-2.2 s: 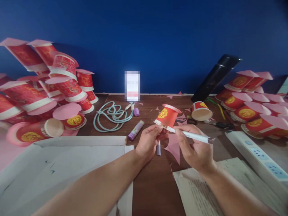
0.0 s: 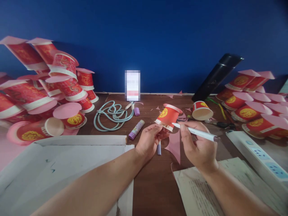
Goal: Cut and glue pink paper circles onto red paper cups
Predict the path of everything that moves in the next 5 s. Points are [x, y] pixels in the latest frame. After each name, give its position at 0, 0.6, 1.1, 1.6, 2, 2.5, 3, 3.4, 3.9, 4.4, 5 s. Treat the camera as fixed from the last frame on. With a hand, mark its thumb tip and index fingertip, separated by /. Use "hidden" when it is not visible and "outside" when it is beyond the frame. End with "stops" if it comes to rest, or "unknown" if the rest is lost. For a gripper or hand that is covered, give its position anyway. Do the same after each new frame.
white marker pen: [194, 131] [192, 133] stops
right hand: [182, 128]/[180, 125] [178, 130]/[176, 127] [179, 130]/[177, 127] [177, 131]/[174, 129] stops

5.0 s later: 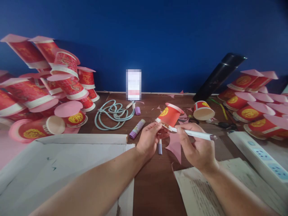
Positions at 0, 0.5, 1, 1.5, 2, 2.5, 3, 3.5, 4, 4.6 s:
right hand: [178, 130]/[176, 128] [179, 130]/[177, 128] [182, 129]/[180, 124] [182, 128]/[180, 125] [182, 128]/[180, 125] [180, 130]/[178, 129] [181, 128]/[179, 127] [179, 130]/[177, 128] [181, 128]/[179, 126] [181, 128]/[179, 125]

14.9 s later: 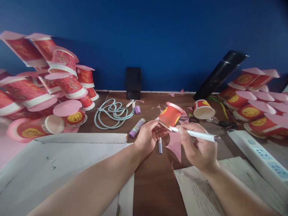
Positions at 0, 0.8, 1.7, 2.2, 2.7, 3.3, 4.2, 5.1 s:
white marker pen: [194, 133] [199, 134] [191, 135] [194, 133] [195, 133] [192, 136] [194, 133] [188, 137]
right hand: [181, 130]/[179, 128] [184, 130]/[181, 122] [178, 131]/[175, 125] [180, 129]/[178, 123] [181, 129]/[179, 123] [178, 132]/[175, 127] [180, 130]/[178, 123] [176, 134]/[172, 128]

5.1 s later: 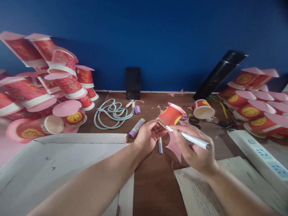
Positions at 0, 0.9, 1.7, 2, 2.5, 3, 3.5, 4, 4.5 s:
red paper cup with pink paper top: [171, 115] [172, 115] [171, 114] [171, 115] [171, 114] [172, 114] [170, 114] [176, 111] [175, 108]
white marker pen: [188, 137] [190, 137] [189, 135] [190, 134] [189, 134] [188, 135] [194, 133] [196, 128] [197, 124]
left hand: [157, 121]/[161, 121] [157, 120]/[160, 121] [161, 120]/[162, 122] [161, 120]/[162, 122] [163, 120]/[164, 123] [166, 120]/[166, 126] [163, 120]/[164, 124] [169, 121]/[171, 126] [171, 124]/[170, 132]
right hand: [176, 134]/[172, 128] [177, 134]/[173, 128] [177, 132]/[173, 126] [178, 131]/[174, 126] [178, 131]/[174, 124] [177, 131]/[174, 124] [182, 130]/[180, 120] [185, 117]/[178, 116] [183, 119]/[186, 117]

